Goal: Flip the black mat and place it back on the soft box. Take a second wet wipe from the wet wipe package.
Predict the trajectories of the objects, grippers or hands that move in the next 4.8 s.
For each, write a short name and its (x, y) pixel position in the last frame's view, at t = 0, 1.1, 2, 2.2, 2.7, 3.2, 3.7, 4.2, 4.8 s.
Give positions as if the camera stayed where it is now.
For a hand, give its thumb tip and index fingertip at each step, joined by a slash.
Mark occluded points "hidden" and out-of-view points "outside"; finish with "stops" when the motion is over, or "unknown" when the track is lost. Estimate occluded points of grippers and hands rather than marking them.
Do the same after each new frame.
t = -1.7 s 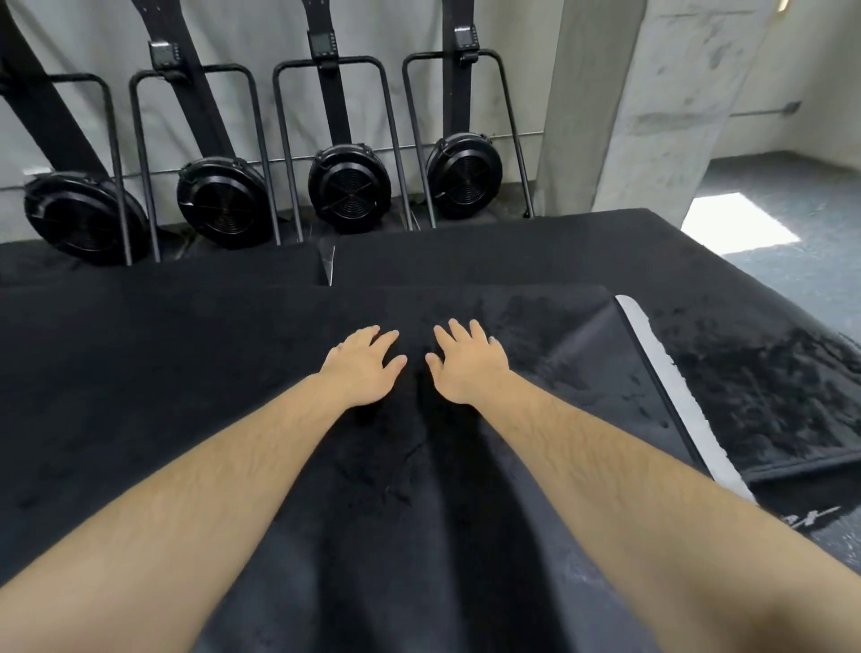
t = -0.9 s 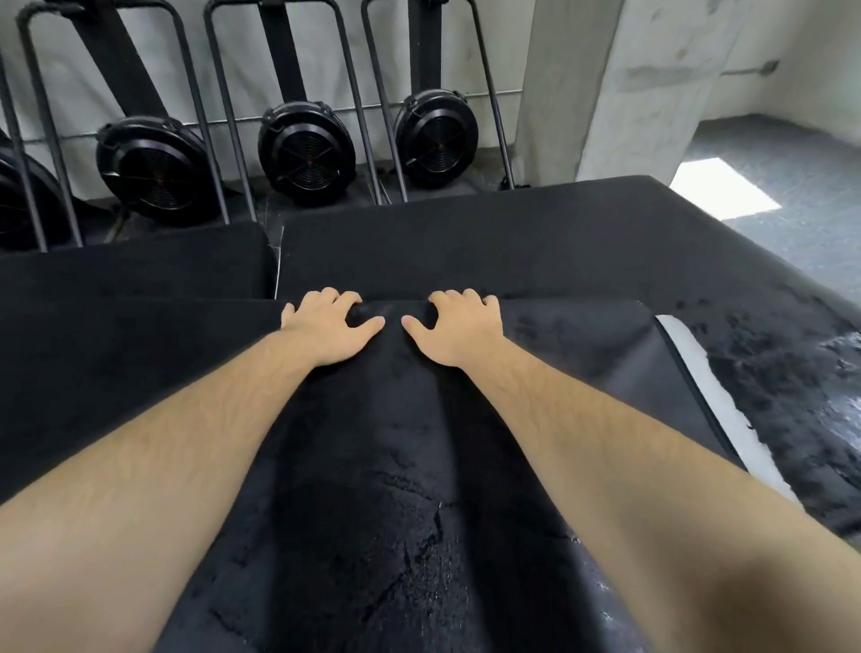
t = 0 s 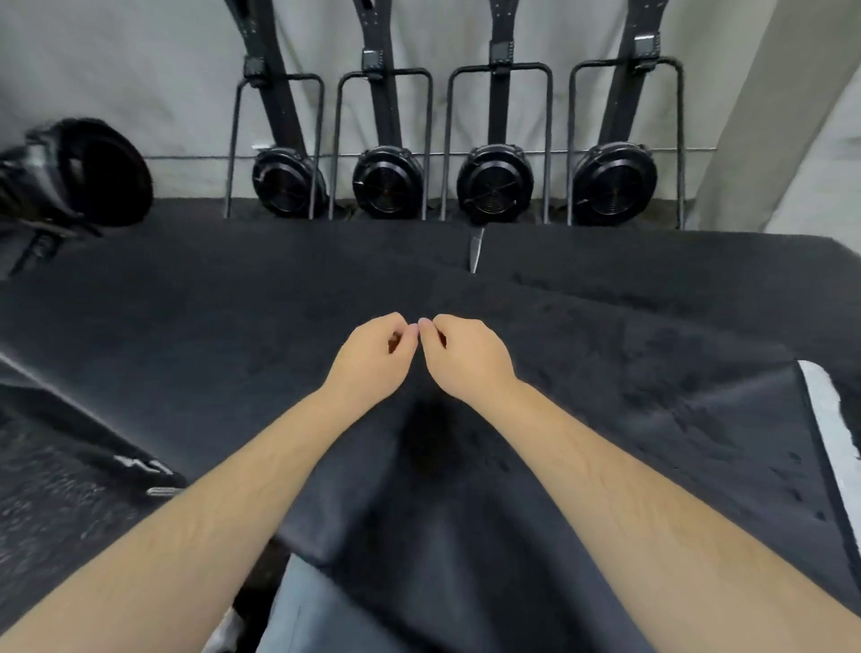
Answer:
black mat with white edge strip: (377, 390) (490, 404) stops
white wet wipe: hidden hidden outside outside outside outside outside (70, 506) (459, 354)
left hand: (411, 326)/(397, 355) outside outside outside outside outside outside (24, 501)/(56, 482) (431, 349)/(448, 332)
right hand: (426, 319)/(439, 356) outside outside outside outside outside outside (97, 458)/(104, 462) (501, 354)/(488, 347)

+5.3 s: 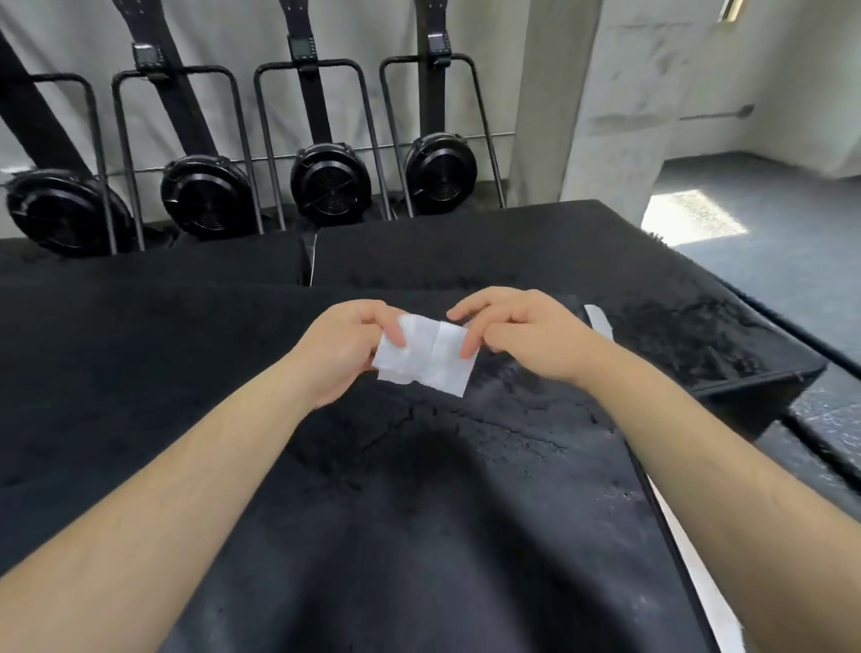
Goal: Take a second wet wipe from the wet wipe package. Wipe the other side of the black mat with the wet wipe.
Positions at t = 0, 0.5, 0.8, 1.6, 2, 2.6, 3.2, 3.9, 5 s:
white wet wipe: (426, 353) (440, 342) (448, 367) (535, 376) (559, 347) (558, 326) (552, 316) (549, 307) (548, 319)
left hand: (378, 354)/(397, 349) (415, 318)/(445, 348) (438, 361)/(439, 351) (518, 380)/(525, 366) (540, 338)/(538, 329) (533, 366)/(525, 325) (533, 366)/(527, 326) (531, 366)/(523, 331) (530, 366)/(523, 333)
right hand: (492, 335)/(461, 349) (462, 335)/(458, 333) (477, 364)/(467, 357) (534, 392)/(519, 370) (579, 354)/(562, 348) (552, 333)/(554, 330) (539, 327)/(546, 320) (570, 322)/(549, 318) (574, 332)/(564, 331)

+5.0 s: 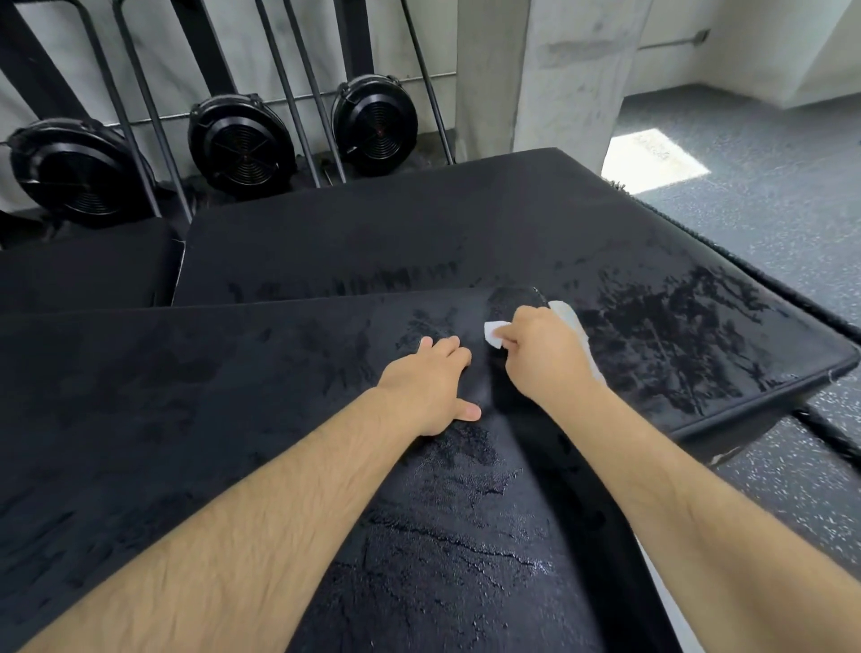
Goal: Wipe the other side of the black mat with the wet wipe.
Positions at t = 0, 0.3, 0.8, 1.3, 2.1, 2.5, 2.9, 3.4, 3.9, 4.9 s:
white wet wipe: (498, 333) (502, 310) (502, 338) (491, 379) (515, 375) (507, 409) (509, 423) (502, 482) (510, 510) (541, 532)
left hand: (477, 408)/(465, 354) (477, 408)/(463, 354) (476, 409)/(463, 357) (476, 407)/(464, 351) (483, 455)/(481, 386) (481, 455)/(482, 386) (487, 479)/(479, 408) (483, 472)/(481, 404) (459, 548)/(469, 470) (438, 563)/(453, 489)
right hand: (536, 347)/(522, 352) (519, 325)/(516, 324) (536, 342)/(510, 344) (545, 376)/(503, 388) (541, 388)/(518, 392) (546, 417)/(516, 426) (548, 428)/(525, 446) (542, 509)/(510, 513) (544, 533)/(520, 525) (508, 606)/(525, 514)

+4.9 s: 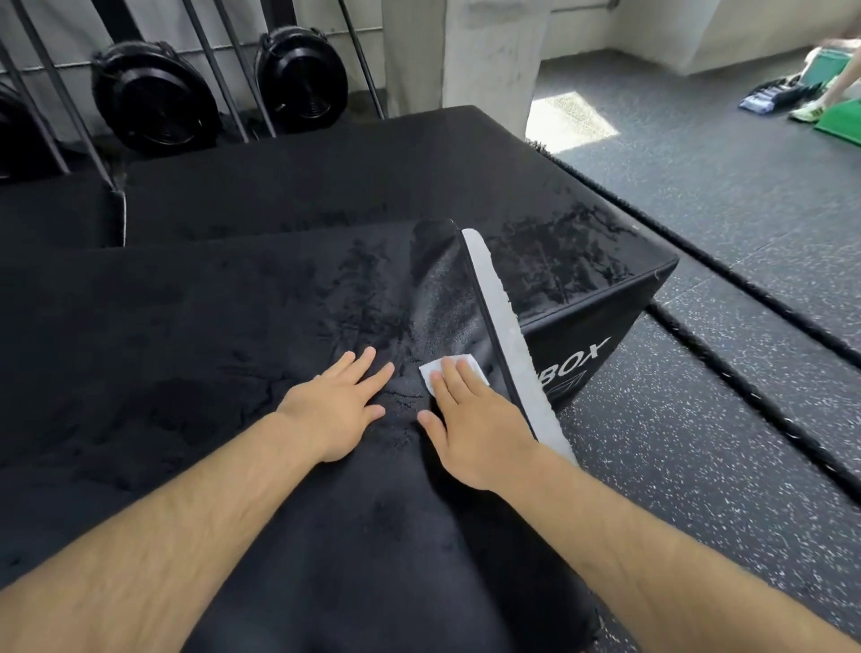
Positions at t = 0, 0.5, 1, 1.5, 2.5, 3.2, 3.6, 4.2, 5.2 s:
white wet wipe: (449, 372) (455, 352) (465, 353) (460, 380) (464, 392) (486, 403) (496, 418) (479, 466) (483, 485)
left hand: (380, 401)/(389, 357) (378, 404)/(389, 360) (376, 401)/(388, 358) (417, 419)/(412, 368) (435, 446)/(425, 392) (445, 474)/(440, 417) (443, 487)/(442, 427) (442, 485)/(442, 426) (459, 523)/(463, 457)
right hand: (426, 410)/(441, 369) (434, 373)/(443, 350) (442, 372)/(452, 355) (438, 405)/(452, 384) (467, 407)/(469, 384) (476, 423)/(470, 396) (474, 456)/(474, 420) (492, 469)/(480, 443) (499, 518)/(466, 506)

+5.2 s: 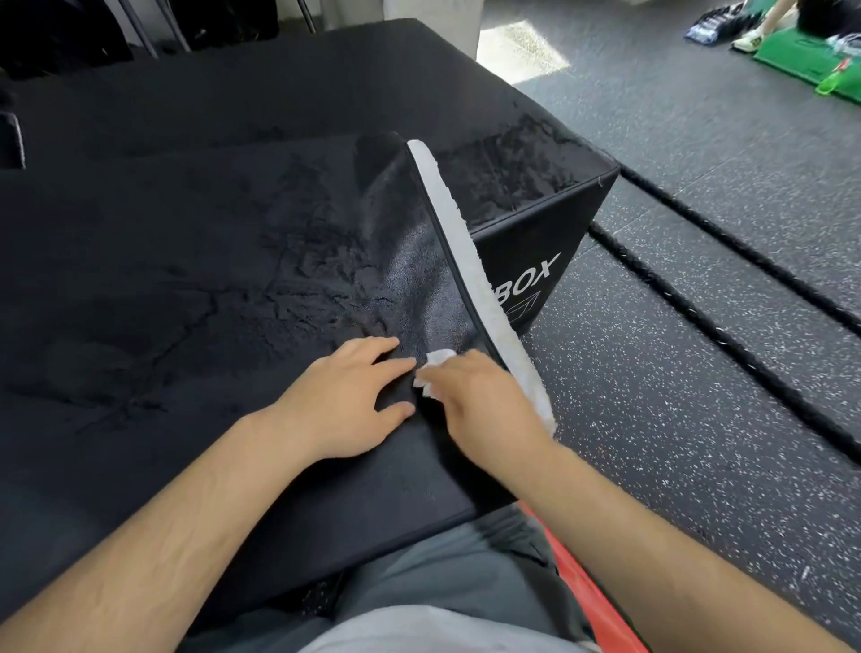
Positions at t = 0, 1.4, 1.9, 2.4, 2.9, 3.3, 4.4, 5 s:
white wet wipe: (436, 368) (451, 416) (486, 425) (529, 461) (459, 483) (406, 503) (389, 472) (354, 442)
left hand: (414, 400)/(416, 346) (424, 438)/(430, 383) (441, 475)/(454, 418) (450, 503)/(464, 442) (394, 528)/(427, 451) (380, 533)/(410, 457) (375, 501)/(357, 387) (359, 464)/(345, 386)
right hand: (452, 394)/(421, 388) (453, 427)/(441, 421) (487, 432)/(478, 427) (533, 473)/(524, 466) (469, 494)/(458, 498) (424, 507)/(410, 521) (391, 482)/(381, 486) (371, 444)/(354, 454)

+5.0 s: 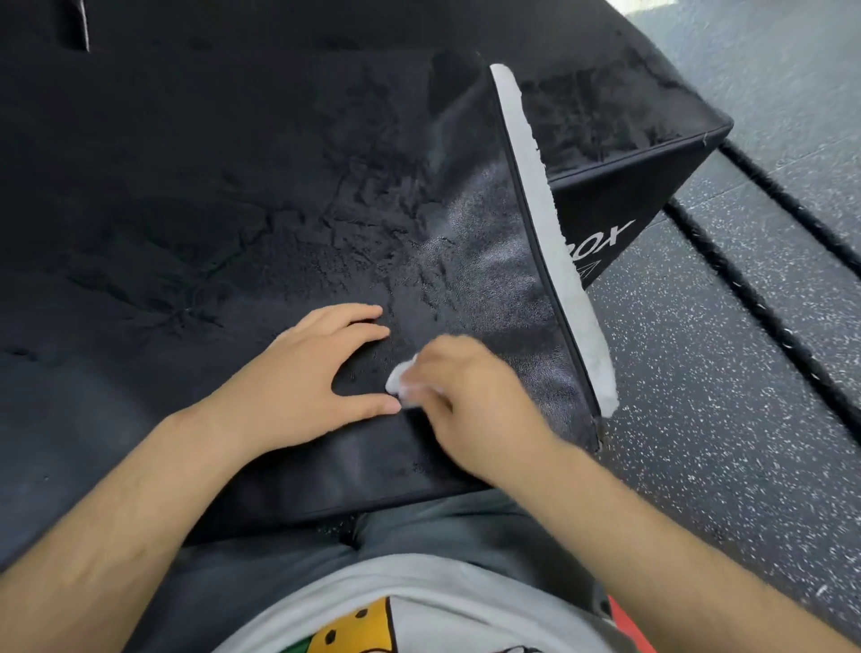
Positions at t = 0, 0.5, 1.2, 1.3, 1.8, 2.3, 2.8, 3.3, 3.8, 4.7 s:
white wet wipe: (401, 382) (407, 327) (400, 290) (404, 269) (392, 307) (422, 227) (400, 215) (376, 220) (414, 170) (362, 196)
left hand: (407, 405)/(396, 324) (394, 385)/(388, 318) (394, 361)/(370, 273) (394, 361)/(370, 273) (384, 354)/(370, 272) (377, 287)/(370, 270) (379, 287)/(350, 221) (368, 254)/(356, 216) (372, 255)/(357, 183) (354, 236)/(347, 161)
right hand: (417, 387)/(399, 394) (425, 336)/(399, 331) (410, 298)/(397, 305) (419, 274)/(404, 280) (396, 315)/(387, 321) (434, 234)/(419, 235) (424, 242)/(396, 235) (404, 242)/(382, 240) (442, 185)/(421, 191) (389, 206)/(368, 215)

